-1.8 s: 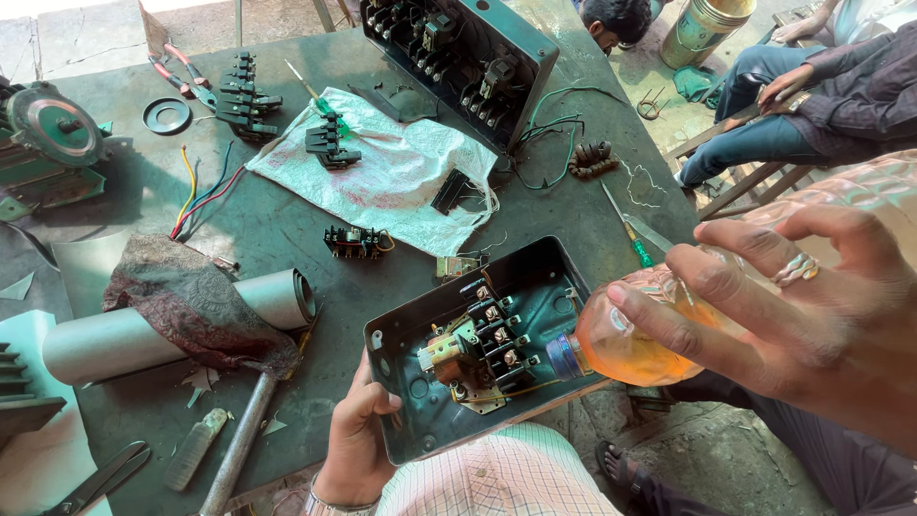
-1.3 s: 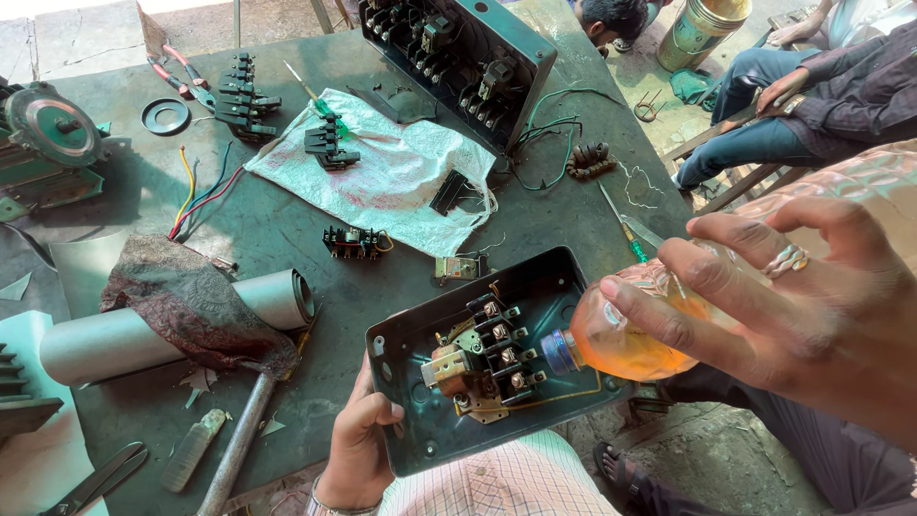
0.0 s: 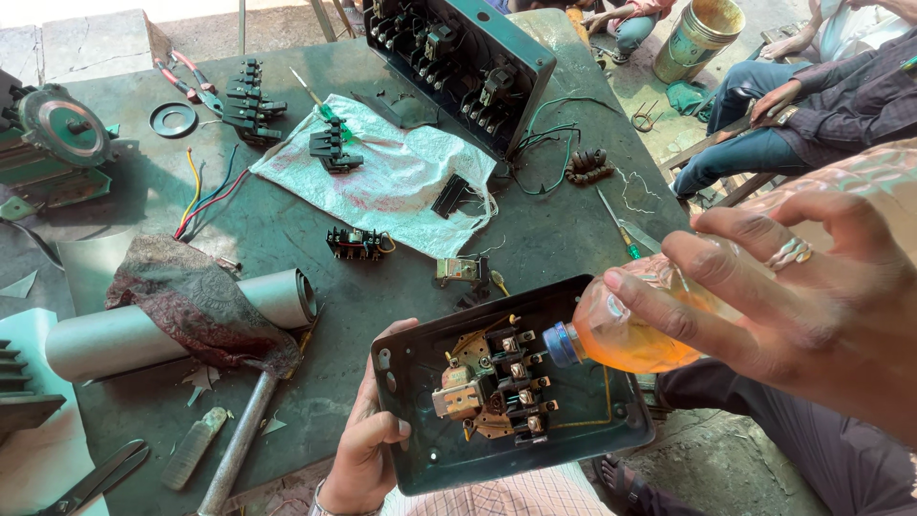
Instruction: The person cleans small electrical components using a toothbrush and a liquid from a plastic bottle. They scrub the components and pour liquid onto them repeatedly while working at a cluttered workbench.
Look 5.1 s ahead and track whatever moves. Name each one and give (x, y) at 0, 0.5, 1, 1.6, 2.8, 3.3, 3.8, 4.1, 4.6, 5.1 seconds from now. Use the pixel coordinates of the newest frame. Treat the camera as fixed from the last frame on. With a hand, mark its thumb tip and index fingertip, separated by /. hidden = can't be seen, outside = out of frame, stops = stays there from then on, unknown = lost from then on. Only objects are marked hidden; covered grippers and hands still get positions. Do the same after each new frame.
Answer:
small black metal starter box with contactor: (509, 387) (511, 404) (505, 402) (483, 382) (483, 382) (483, 381) (422, 401) (360, 420) (345, 379) (351, 359)
plastic bottle with blue cap and orange liquid: (702, 290) (702, 278) (694, 283) (691, 294) (608, 321) (591, 314) (503, 335) (573, 267) (589, 258) (587, 260)
left hand: (396, 435)/(415, 323) (397, 434)/(421, 325) (389, 428)/(416, 321) (379, 415)/(408, 316) (386, 427)/(396, 333) (383, 433)/(389, 339) (352, 450)/(341, 358) (303, 464)/(257, 367) (316, 395)/(270, 332) (330, 365)/(284, 304)
right hand: (694, 296)/(615, 274) (691, 288)/(605, 275) (683, 287)/(599, 272) (650, 304)/(569, 309) (620, 330)/(548, 323) (605, 329)/(526, 323) (491, 366)/(488, 282) (550, 283)/(592, 223) (558, 272)/(623, 217) (585, 315)/(600, 302)

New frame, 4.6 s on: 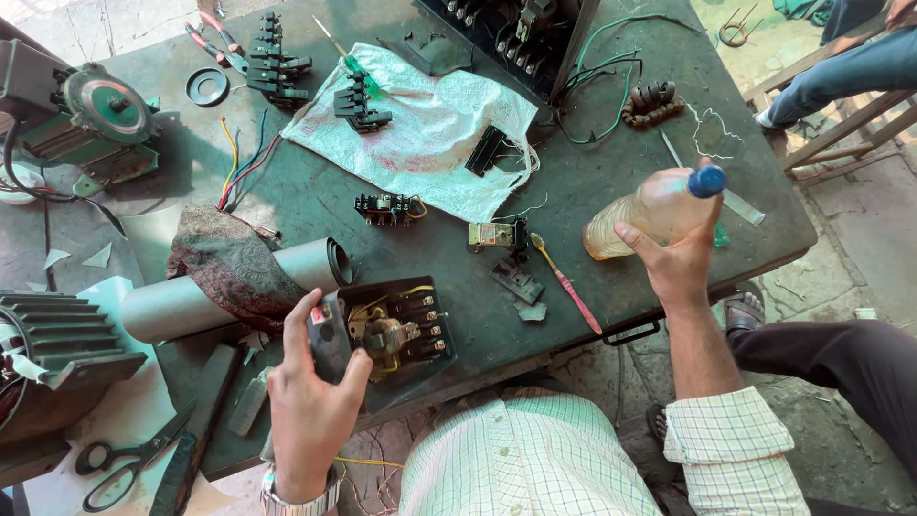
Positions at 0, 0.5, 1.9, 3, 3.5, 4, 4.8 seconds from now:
small black metal starter box with contactor: (384, 338) (387, 322) (441, 249) (430, 280) (430, 279) (432, 286) (424, 283)
pink and yellow toothbrush: (566, 284) (566, 284) (478, 291) (542, 315) (554, 302) (529, 299) (465, 307)
left hand: (357, 353)/(313, 293) (367, 326)/(322, 267) (459, 239)/(452, 190) (451, 257)/(436, 223) (451, 258)/(434, 224) (453, 258)/(438, 225) (468, 261)/(437, 233)
right hand: (618, 230)/(703, 163) (649, 276)/(669, 262) (488, 324)/(477, 287) (551, 330)/(544, 301) (551, 329)/(549, 300) (534, 312)/(525, 287) (485, 345)/(469, 311)

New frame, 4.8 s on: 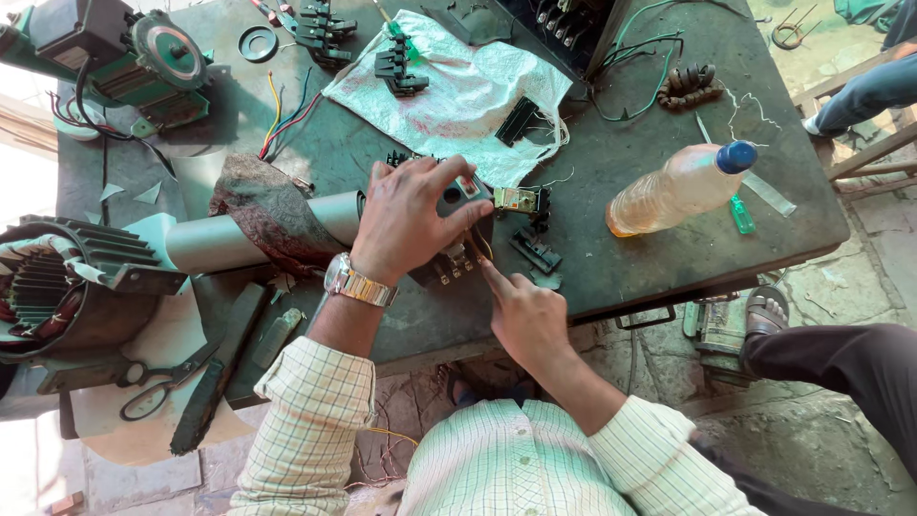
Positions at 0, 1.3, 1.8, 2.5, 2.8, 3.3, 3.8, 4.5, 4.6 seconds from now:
small black metal starter box with contactor: (450, 232) (462, 220) (463, 230) (457, 238) (459, 239) (460, 247) stops
pink and yellow toothbrush: (490, 268) (505, 281) (497, 271) (499, 274) (499, 297) (485, 282) (493, 292) (498, 297) (501, 299)
left hand: (494, 211)/(465, 183) (499, 199)/(459, 174) (501, 205)/(459, 186) (501, 214)/(460, 196) (502, 213)/(461, 194) (503, 215)/(464, 188) (502, 211)/(464, 178) (502, 213)/(469, 167) (505, 210)/(475, 159)
right hand: (507, 308)/(494, 272) (508, 300)/(496, 265) (501, 296)/(493, 270) (503, 292)/(496, 276) (507, 319)/(500, 294) (504, 310)/(490, 280) stops

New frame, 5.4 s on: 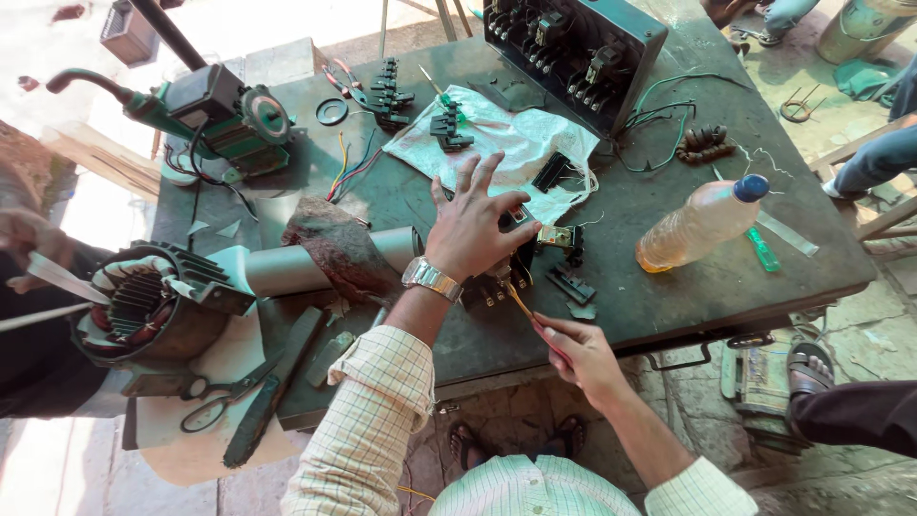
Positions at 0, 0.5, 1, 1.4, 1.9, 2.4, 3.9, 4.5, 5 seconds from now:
pink and yellow toothbrush: (539, 327) (530, 304) (528, 314) (523, 315) (527, 318) (513, 300) (509, 305) (521, 318) (509, 303)
right hand: (540, 323)/(526, 310) (533, 321)/(527, 304) (533, 326)/(527, 309) (535, 337)/(525, 313) (533, 332)/(520, 303) (529, 337)/(519, 306) (530, 337)/(515, 305) (532, 345)/(517, 311) (519, 334)/(510, 304)

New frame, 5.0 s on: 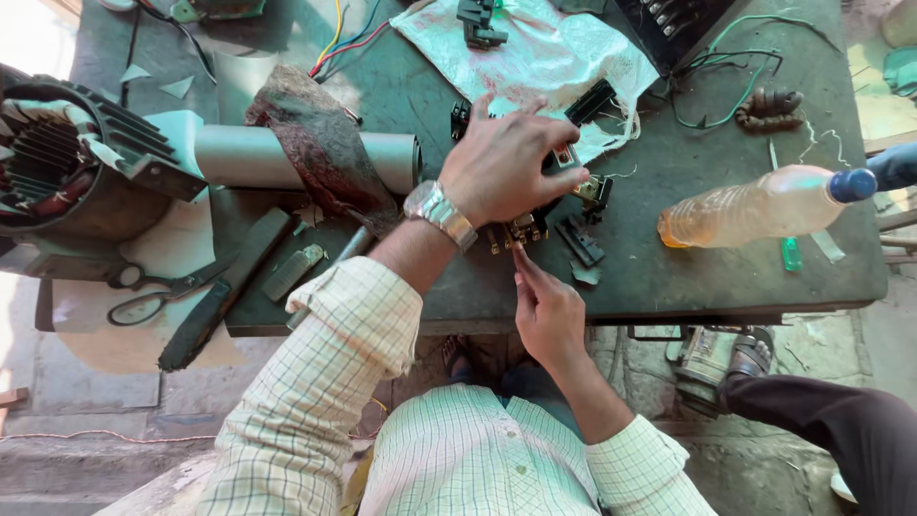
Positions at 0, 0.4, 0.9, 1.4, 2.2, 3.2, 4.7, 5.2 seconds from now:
pink and yellow toothbrush: (517, 251) (512, 255) (512, 259) (518, 285) (515, 264) (522, 249) (511, 300) (500, 277)
right hand: (521, 286)/(519, 253) (527, 285)/(518, 262) (526, 301)/(518, 267) (518, 304)/(513, 265) (518, 296)/(509, 259) (531, 279)/(521, 250) (526, 321)/(521, 295) (505, 295)/(501, 267)

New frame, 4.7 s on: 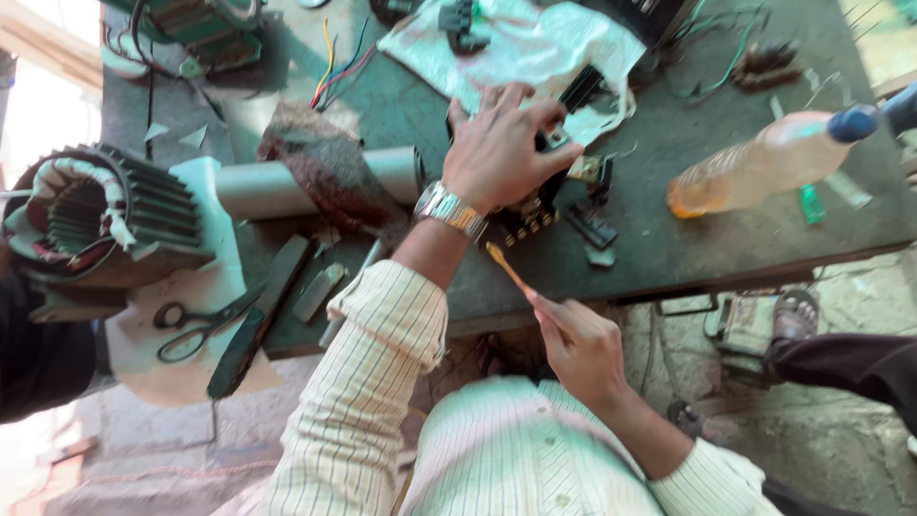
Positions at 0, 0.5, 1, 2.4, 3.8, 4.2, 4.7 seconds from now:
pink and yellow toothbrush: (527, 291) (514, 271) (565, 254) (543, 255) (570, 232) (551, 231) (547, 230)
right hand: (545, 310)/(537, 285) (521, 287)/(514, 261) (569, 273)/(569, 250) (546, 263)/(536, 239) (589, 261)/(574, 225) (558, 251)/(548, 206) (555, 258)/(540, 215)

